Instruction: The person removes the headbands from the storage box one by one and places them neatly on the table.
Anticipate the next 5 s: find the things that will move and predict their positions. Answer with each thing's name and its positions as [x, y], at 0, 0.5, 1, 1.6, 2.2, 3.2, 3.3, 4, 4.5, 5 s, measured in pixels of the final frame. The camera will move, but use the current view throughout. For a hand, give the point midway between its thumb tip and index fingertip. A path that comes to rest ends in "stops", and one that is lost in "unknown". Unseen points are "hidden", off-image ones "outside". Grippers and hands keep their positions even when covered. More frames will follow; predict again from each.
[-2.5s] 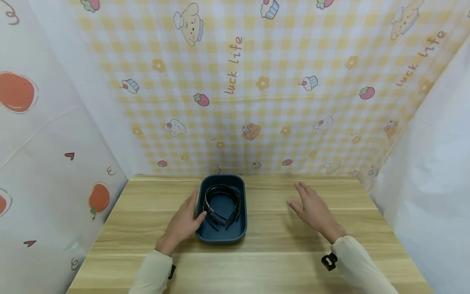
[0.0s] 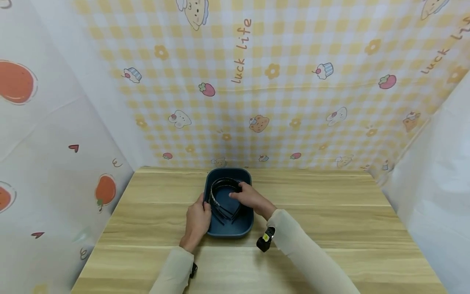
black toothed headband: hidden hidden hidden [224, 178] [228, 178] [237, 168] [239, 168] [249, 172] [256, 171] [264, 168]
right hand: [232, 189] [228, 191] [232, 188] [231, 192] [237, 187] [248, 182] [249, 182] [259, 183] [268, 181] [277, 180]

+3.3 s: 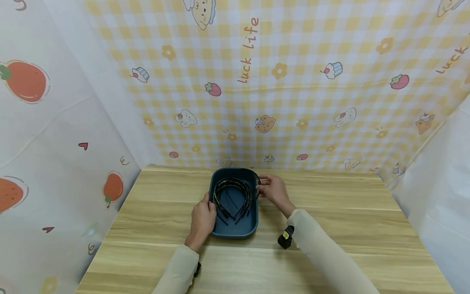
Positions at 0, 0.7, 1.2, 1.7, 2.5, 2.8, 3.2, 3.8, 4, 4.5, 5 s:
black toothed headband: [245, 168] [254, 172] [261, 171] [269, 168] [274, 174] [275, 177] stops
right hand: [255, 183] [265, 184] [273, 182] [283, 181] [287, 186] [287, 188] [286, 189] [287, 190] [287, 190] [289, 189] [280, 184]

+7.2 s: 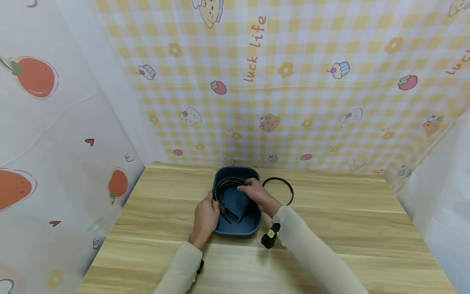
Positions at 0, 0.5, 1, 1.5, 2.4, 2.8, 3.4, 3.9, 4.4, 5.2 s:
thin black headband: hidden [231, 179] [232, 180] [235, 181] [250, 172] [263, 171] [276, 170] [286, 172] [296, 174] [309, 179]
right hand: [240, 185] [239, 189] [241, 189] [244, 191] [265, 184] [278, 184] [292, 185] [302, 187] [311, 189] [326, 195]

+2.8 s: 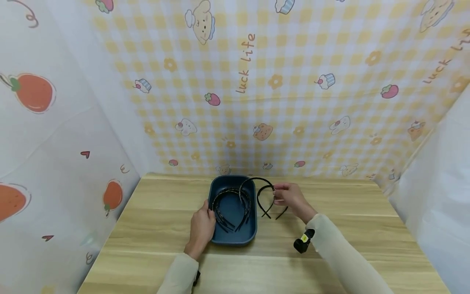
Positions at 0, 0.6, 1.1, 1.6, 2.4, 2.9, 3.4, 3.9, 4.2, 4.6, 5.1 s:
thin black headband: [258, 178] [271, 177] [280, 178] [290, 180] [303, 185] stops
right hand: [272, 190] [286, 191] [296, 193] [305, 194] [320, 200] [320, 200] [321, 198] [324, 198] [324, 197] [323, 195] [310, 191]

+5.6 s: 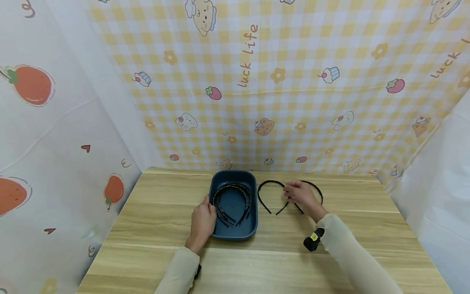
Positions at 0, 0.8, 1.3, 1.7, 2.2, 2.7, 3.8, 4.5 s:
right hand: [284, 186] [259, 185] [246, 189] [239, 190] [236, 192] [236, 193] [235, 198] [235, 198]

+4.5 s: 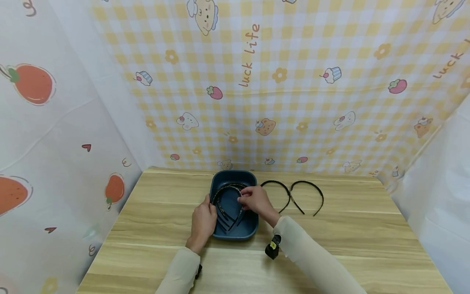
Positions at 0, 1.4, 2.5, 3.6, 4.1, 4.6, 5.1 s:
black headband with gold accents: [227, 186] [255, 174] [285, 173] [312, 177] [322, 179] [331, 179] [340, 180]
right hand: [236, 198] [268, 184] [299, 185] [327, 189] [338, 192] [347, 193] [357, 195]

